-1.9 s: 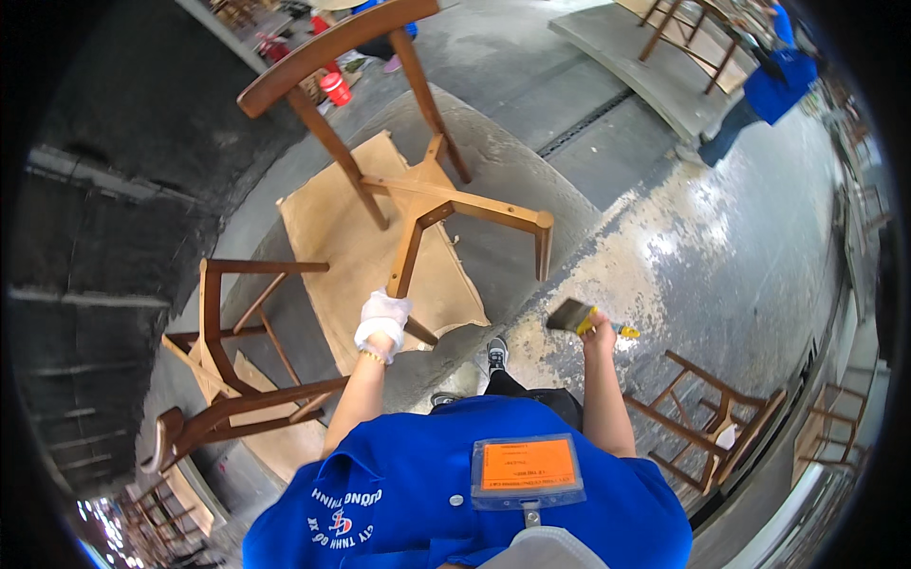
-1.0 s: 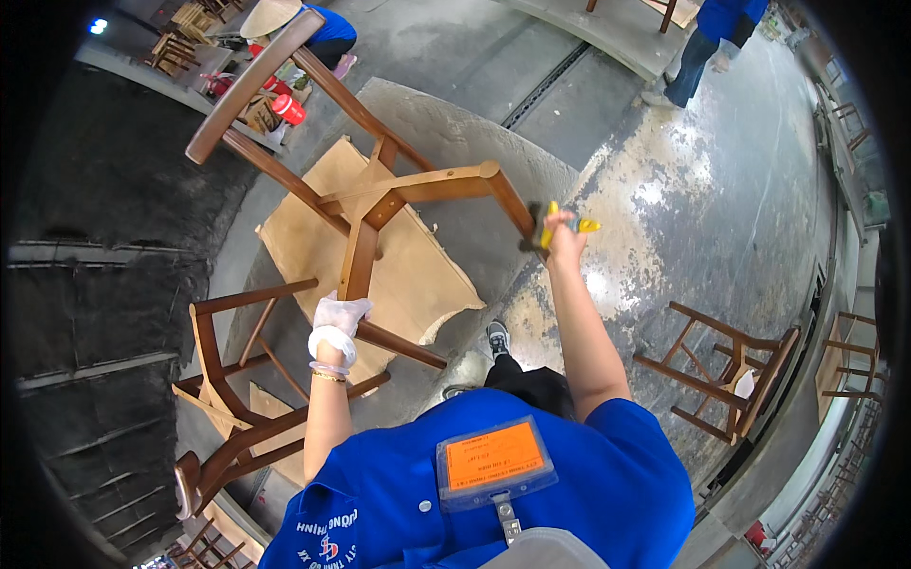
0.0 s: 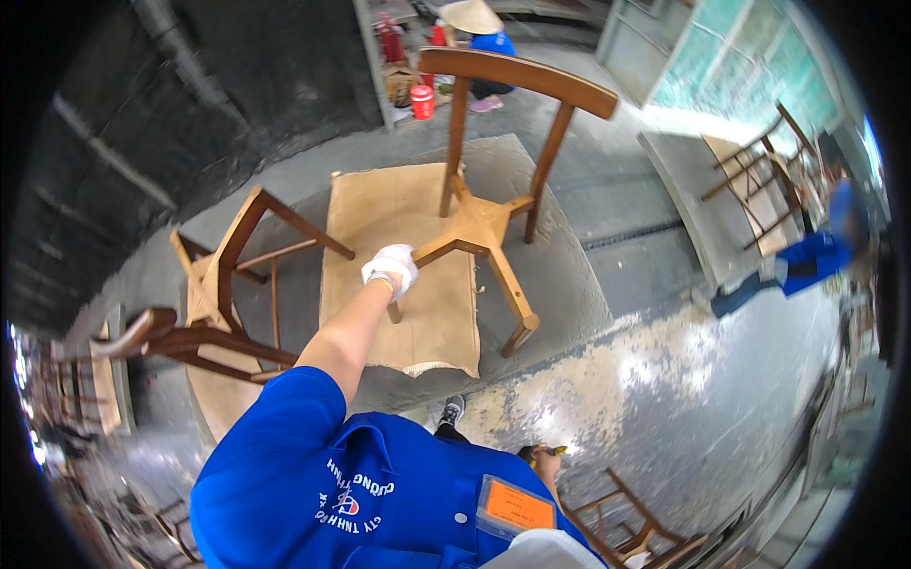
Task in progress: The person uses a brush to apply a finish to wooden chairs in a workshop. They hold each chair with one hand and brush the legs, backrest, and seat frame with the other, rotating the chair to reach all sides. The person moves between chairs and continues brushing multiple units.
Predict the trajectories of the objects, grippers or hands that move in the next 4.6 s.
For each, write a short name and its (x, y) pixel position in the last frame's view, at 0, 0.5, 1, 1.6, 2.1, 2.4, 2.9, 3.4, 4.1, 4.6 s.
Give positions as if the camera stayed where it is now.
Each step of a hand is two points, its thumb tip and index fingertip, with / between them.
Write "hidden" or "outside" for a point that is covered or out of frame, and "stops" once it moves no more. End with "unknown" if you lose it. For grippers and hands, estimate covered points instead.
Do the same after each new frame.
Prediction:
yellow-handled paintbrush: (539, 454) (530, 381) (345, 344) (287, 402) (300, 401) (264, 341) (326, 370) (126, 244) (93, 266) (90, 287)
tall wooden chair frame with stretchers: (216, 289) (216, 289) (216, 289) (221, 302) (201, 333) (193, 298) (202, 278) (199, 283) (206, 277) (234, 269)
left hand: (407, 268)/(410, 262) (312, 442)/(314, 437) (295, 425)/(298, 421) (193, 357)/(180, 334) (163, 358)/(167, 365) (138, 301)/(141, 305) (143, 275)/(145, 290) (149, 294)/(153, 299) (158, 280)/(162, 282) (158, 270)/(165, 263)
right hand: (537, 452)/(539, 453) (519, 392)/(521, 389) (357, 360)/(366, 358) (293, 413)/(293, 417) (305, 414)/(318, 414) (270, 349)/(279, 347) (323, 362)/(324, 361) (146, 259)/(134, 270) (101, 271)/(90, 278) (101, 293)/(97, 299)

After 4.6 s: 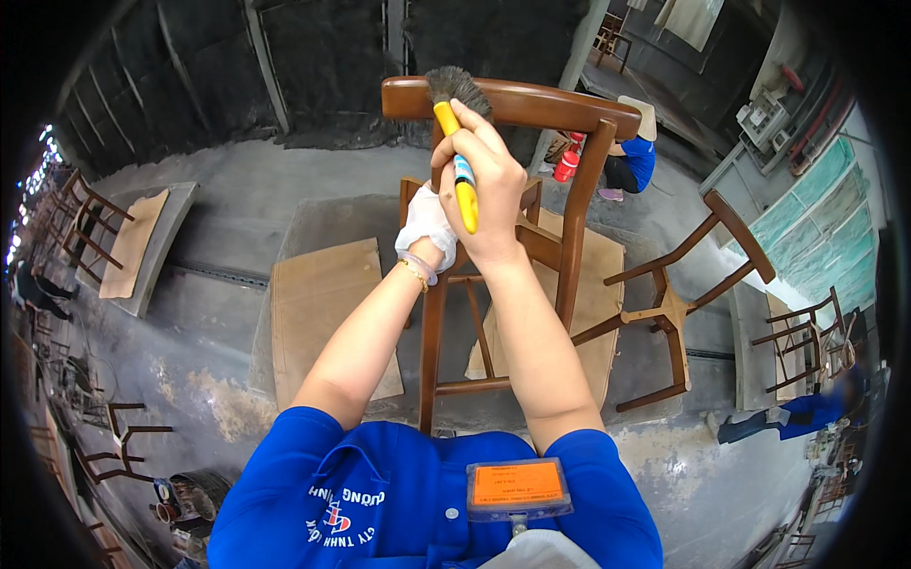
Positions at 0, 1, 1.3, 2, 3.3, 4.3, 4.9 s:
yellow-handled paintbrush: (455, 135) (441, 122) (440, 119) (420, 130) (673, 162) (651, 213) (573, 374)
tall wooden chair frame with stretchers: (520, 242) (534, 245) (544, 245) (534, 239) (507, 233) (513, 241) (514, 234)
left hand: (460, 187)/(460, 185) (487, 199)/(477, 182) (494, 195)/(483, 187) (494, 192)/(488, 188) (464, 198)/(454, 202) (471, 193)/(462, 197) (470, 185)/(460, 186)
right hand: (470, 160)/(465, 160) (436, 148)/(425, 141) (436, 146)/(424, 132) (424, 153)/(409, 147) (666, 162)/(674, 162) (644, 214)/(653, 216) (576, 362)/(575, 370)

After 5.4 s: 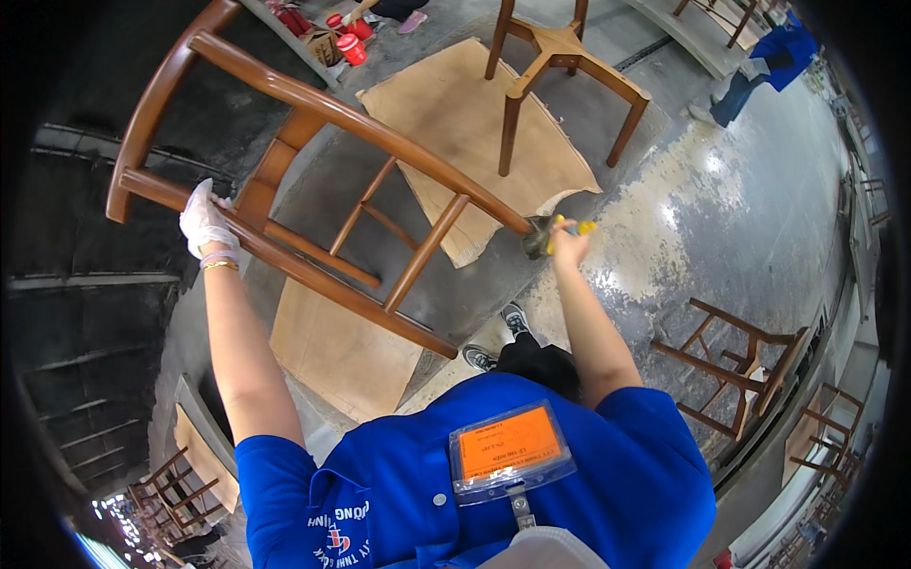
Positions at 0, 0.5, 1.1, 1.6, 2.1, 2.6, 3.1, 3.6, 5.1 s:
yellow-handled paintbrush: (555, 232) (553, 234) (430, 269) (464, 220) (424, 279) (309, 211) (352, 290) (279, 243) (488, 317)
tall wooden chair frame with stretchers: (292, 159) (286, 155) (291, 153) (296, 143) (299, 139) (275, 163) (271, 157) (283, 152) (315, 153)
left hand: (207, 177)/(211, 192) (202, 171)/(203, 185) (208, 170)/(212, 182) (210, 167)/(211, 178) (217, 166)/(216, 174) (132, 178)/(166, 155) (104, 186)/(164, 141) (106, 190)/(178, 138) (166, 111)/(163, 128)
right hand: (555, 229)/(556, 225) (548, 232)/(550, 232) (442, 282)/(436, 288) (472, 233)/(465, 233) (435, 290)/(430, 291) (322, 225)/(323, 232) (362, 296)/(357, 304) (280, 248)/(274, 254) (497, 325)/(505, 326)

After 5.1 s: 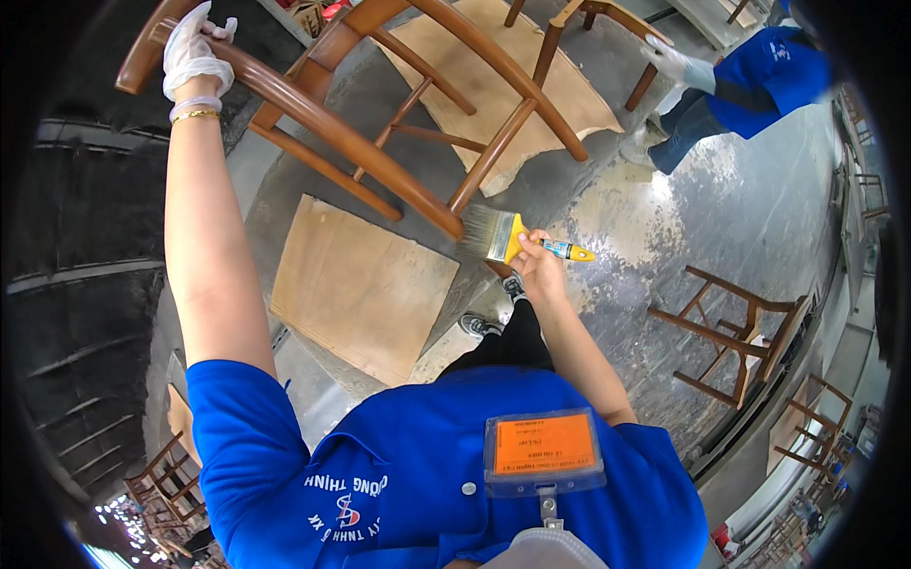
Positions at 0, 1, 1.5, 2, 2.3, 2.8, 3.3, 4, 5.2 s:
yellow-handled paintbrush: (515, 239) (626, 300) (604, 262) (608, 264) (605, 252) (587, 231) (586, 130) (475, 13) (329, 96)
tall wooden chair frame with stretchers: (349, 64) (256, 129) (290, 160) (304, 143) (304, 138) (362, 86) (381, 88) (422, 83) (389, 77)
left hand: (205, 6)/(197, 24) (162, 136)/(169, 138) (323, 10)/(310, 18) (303, 225)/(292, 241) (343, 245)/(363, 234) (463, 154)/(460, 160) (312, 189)/(298, 211) (417, 209)/(400, 207) (376, 203)/(362, 207)
right hand: (524, 248)/(532, 248) (624, 288)/(633, 297) (602, 251)/(609, 259) (605, 263)/(610, 263) (600, 251)/(605, 255) (587, 227)/(586, 228) (587, 125)/(593, 123) outside (345, 81)/(329, 90)

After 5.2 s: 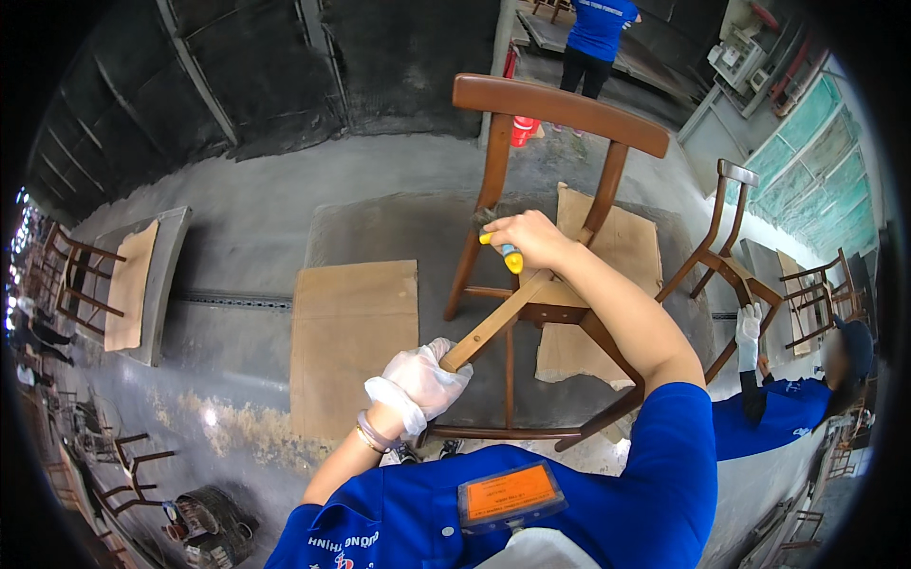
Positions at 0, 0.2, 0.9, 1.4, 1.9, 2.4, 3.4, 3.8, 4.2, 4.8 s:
yellow-handled paintbrush: (495, 239) (504, 177) (605, 105) (467, 62) (717, 215) (616, 443) (632, 380) (588, 457) (461, 419) (450, 417)
tall wooden chair frame with stretchers: (548, 284) (545, 278) (554, 257) (538, 272) (552, 238) (558, 225) (561, 224) (554, 224) (564, 226) (566, 237)
left hand: (465, 369)/(450, 355) (470, 354)/(448, 345) (477, 337)/(453, 335) (478, 336)/(457, 331) (481, 274)/(477, 250) (476, 228)/(474, 207) (484, 211)/(477, 193) (489, 213)/(482, 196) (492, 216)/(485, 199) (503, 227)/(497, 209)
right hand: (515, 242)/(501, 236) (504, 199)/(499, 198) (597, 103)/(602, 101) (469, 67)/(468, 65) (720, 213)/(729, 215) (626, 430)/(630, 429) (632, 380)/(636, 387) (604, 445)/(602, 448) (459, 428)/(460, 433) (456, 430)/(458, 434)

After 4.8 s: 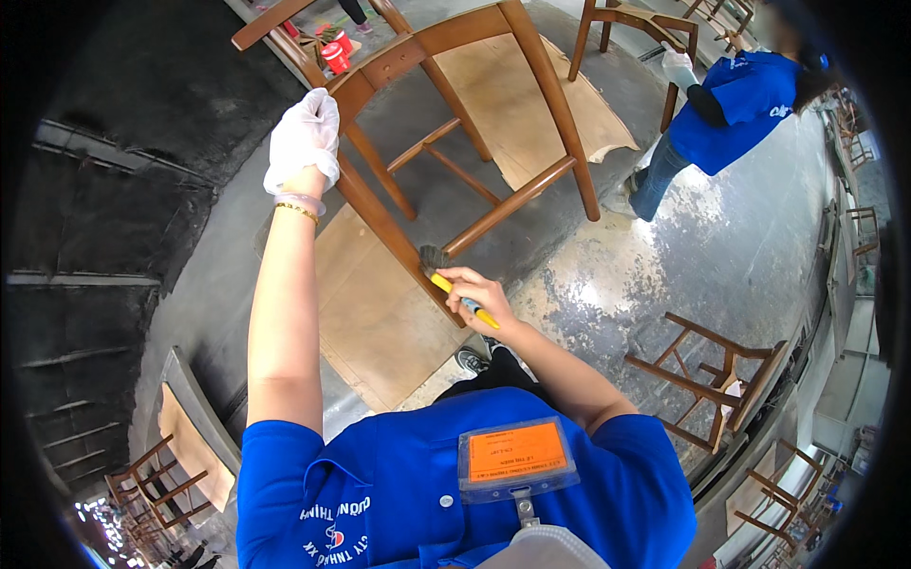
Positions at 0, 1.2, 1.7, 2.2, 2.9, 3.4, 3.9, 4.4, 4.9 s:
yellow-handled paintbrush: (448, 284) (444, 285) (447, 272) (526, 192) (614, 192) (621, 142) (651, 215) (660, 213) (652, 228)
tall wooden chair frame with stretchers: (406, 68) (400, 66) (405, 67) (440, 44) (457, 37) (436, 49) (466, 92) (438, 73) (437, 90)
left hand: (331, 99)/(322, 95) (340, 71)/(342, 72) (337, 61)/(341, 49) (362, 61)/(359, 53) (361, 84)/(353, 73) (404, 124)/(384, 129) (471, 143)/(473, 143) (469, 103)/(461, 103) (419, 149)/(426, 160)
right hand: (464, 292)/(467, 293) (460, 302)/(450, 298) (460, 301)/(455, 294) (524, 202)/(532, 202) (624, 192)/(629, 193) (626, 140)/(634, 140) (656, 211)/(663, 212) (660, 211)/(670, 212) (652, 224)/(659, 223)

